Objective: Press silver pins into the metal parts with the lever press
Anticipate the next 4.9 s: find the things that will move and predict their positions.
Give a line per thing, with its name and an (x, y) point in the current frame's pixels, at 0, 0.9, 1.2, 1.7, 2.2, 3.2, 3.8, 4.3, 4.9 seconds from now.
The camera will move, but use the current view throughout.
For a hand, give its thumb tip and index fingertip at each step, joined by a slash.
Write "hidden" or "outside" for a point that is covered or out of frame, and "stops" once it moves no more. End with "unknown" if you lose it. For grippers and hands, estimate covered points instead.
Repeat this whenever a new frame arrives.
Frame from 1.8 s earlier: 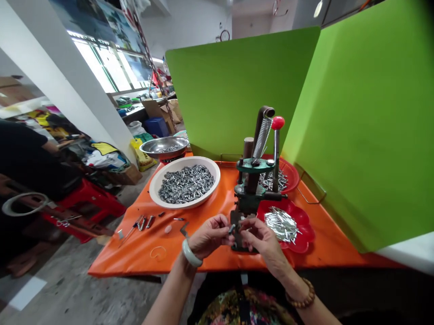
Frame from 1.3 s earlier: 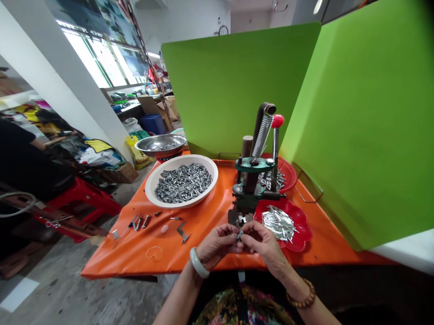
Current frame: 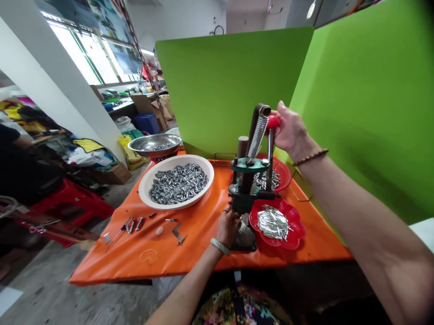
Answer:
press lever with red ball knob: (271, 153) (282, 235) (280, 241) (280, 243) (296, 187) (270, 153) stops
left hand: (238, 219)/(239, 218) (238, 220)/(239, 220) (238, 220)/(239, 219) (238, 220)/(239, 219) (240, 226)/(237, 227) (247, 233)/(242, 233) (235, 225)/(237, 216) (239, 224)/(237, 216) (239, 225)/(238, 217)
right hand: (279, 105)/(267, 118) outside/(289, 319) outside/(283, 320) outside/(285, 322) (332, 165)/(309, 164) (246, 231)/(244, 228) (241, 221)/(239, 223) (266, 219)/(264, 220) (247, 214)/(248, 214)

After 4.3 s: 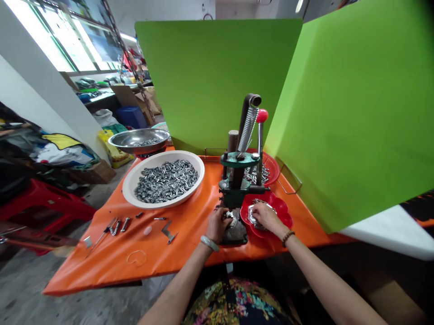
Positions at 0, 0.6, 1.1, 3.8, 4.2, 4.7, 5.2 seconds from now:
press lever with red ball knob: (260, 148) (260, 148) (260, 148) (266, 229) (262, 223) (261, 226) (265, 147)
left hand: (231, 219)/(229, 212) (230, 220)/(229, 212) (229, 219)/(229, 211) (233, 220)/(230, 209) (233, 219)/(229, 212) (232, 222)/(229, 212) (174, 190)/(175, 190)
right hand: (256, 212)/(255, 214) (238, 209)/(239, 209) (233, 211)/(232, 210) (241, 282)/(245, 297) (235, 257)/(231, 253) (237, 274)/(239, 283) (280, 114)/(271, 101)

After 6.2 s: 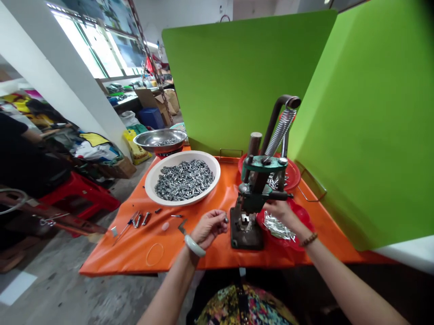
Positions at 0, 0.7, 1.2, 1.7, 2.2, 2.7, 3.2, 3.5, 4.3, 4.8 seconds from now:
press lever with red ball knob: (285, 149) (285, 149) (285, 149) (285, 149) (285, 149) (285, 149) (285, 149) (285, 149) (285, 149) (297, 154)
small gray metal part: (226, 219) (243, 233) (245, 231) (244, 218) (245, 218) (244, 218) (244, 218) (244, 217) (247, 219) (248, 220)
thin silver pin: hidden (246, 229) (247, 229) (247, 218) hidden hidden hidden hidden hidden hidden
thin silver pin: hidden hidden hidden hidden hidden (269, 207) (249, 217) (248, 218) hidden hidden
left hand: (226, 216)/(225, 217) (242, 234)/(243, 235) (246, 233)/(244, 237) (243, 224)/(244, 214) (246, 223)/(245, 216) (245, 223)/(245, 215) (244, 223)/(245, 215) (243, 223)/(245, 215) (246, 219)/(247, 219) (246, 219)/(246, 221)
right hand: (260, 203)/(261, 204) (247, 236)/(246, 230) (249, 230)/(248, 229) (250, 221)/(246, 221) (278, 205)/(277, 207) (270, 207)/(270, 207) (251, 214)/(252, 214) (248, 214)/(248, 212) (263, 196)/(265, 197) (318, 77)/(292, 114)

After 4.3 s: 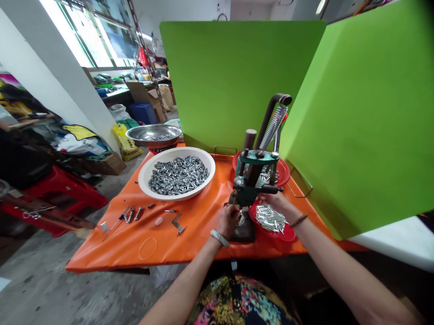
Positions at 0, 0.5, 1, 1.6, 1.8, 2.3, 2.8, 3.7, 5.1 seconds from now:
press lever with red ball knob: (276, 147) (287, 150) (280, 203) (274, 223) (271, 222) (269, 223) (284, 147) (277, 147) (277, 147)
small gray metal part: hidden hidden hidden hidden hidden hidden hidden (226, 208) (238, 211)
left hand: (239, 213)/(240, 213) (240, 213)/(239, 214) (240, 214)/(238, 209) (241, 218)/(238, 209) (241, 218)/(238, 209) (238, 219)/(237, 209) (187, 182)/(192, 180) (227, 209)/(226, 212) (236, 216)/(238, 209)
right hand: (256, 190)/(258, 191) (308, 80)/(285, 113) (280, 273)/(289, 272) (254, 276)/(257, 289) (246, 261)/(242, 261) (245, 269)/(246, 275) (302, 105)/(289, 103) (239, 216)/(240, 218) (245, 210)/(243, 211)

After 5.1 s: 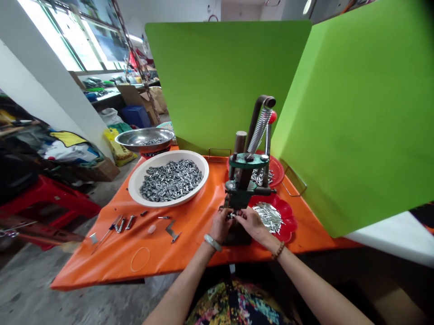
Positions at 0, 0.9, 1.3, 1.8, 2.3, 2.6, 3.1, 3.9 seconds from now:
press lever with red ball knob: (267, 149) (267, 149) (267, 149) (267, 149) (267, 149) (267, 149) (268, 148) (272, 214)
thin silver pin: hidden (253, 210) (250, 208) (238, 214) (236, 213) (237, 214) hidden hidden
right hand: (240, 213)/(238, 214) (256, 212)/(254, 211) (252, 210)/(250, 207) (238, 211)/(240, 211) (236, 212)/(234, 211) (236, 215)/(237, 214) (272, 96)/(261, 109) (261, 284)/(270, 279)

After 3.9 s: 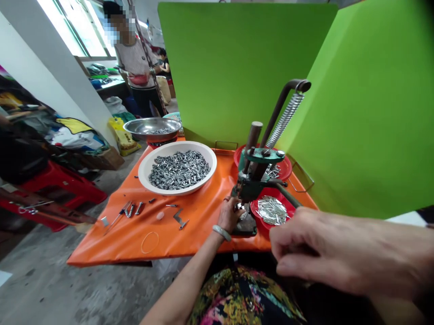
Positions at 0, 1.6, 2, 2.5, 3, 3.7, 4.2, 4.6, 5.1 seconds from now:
press lever with red ball knob: (292, 201) hidden (282, 141) stops
small gray metal part: hidden hidden hidden (211, 186) (231, 209) (240, 206) stops
left hand: (243, 211)/(240, 202) (201, 180)/(206, 178) (185, 178)/(190, 177) (213, 187)/(211, 187) (234, 209)/(230, 209) (240, 215)/(237, 207) (240, 211)/(240, 205) stops

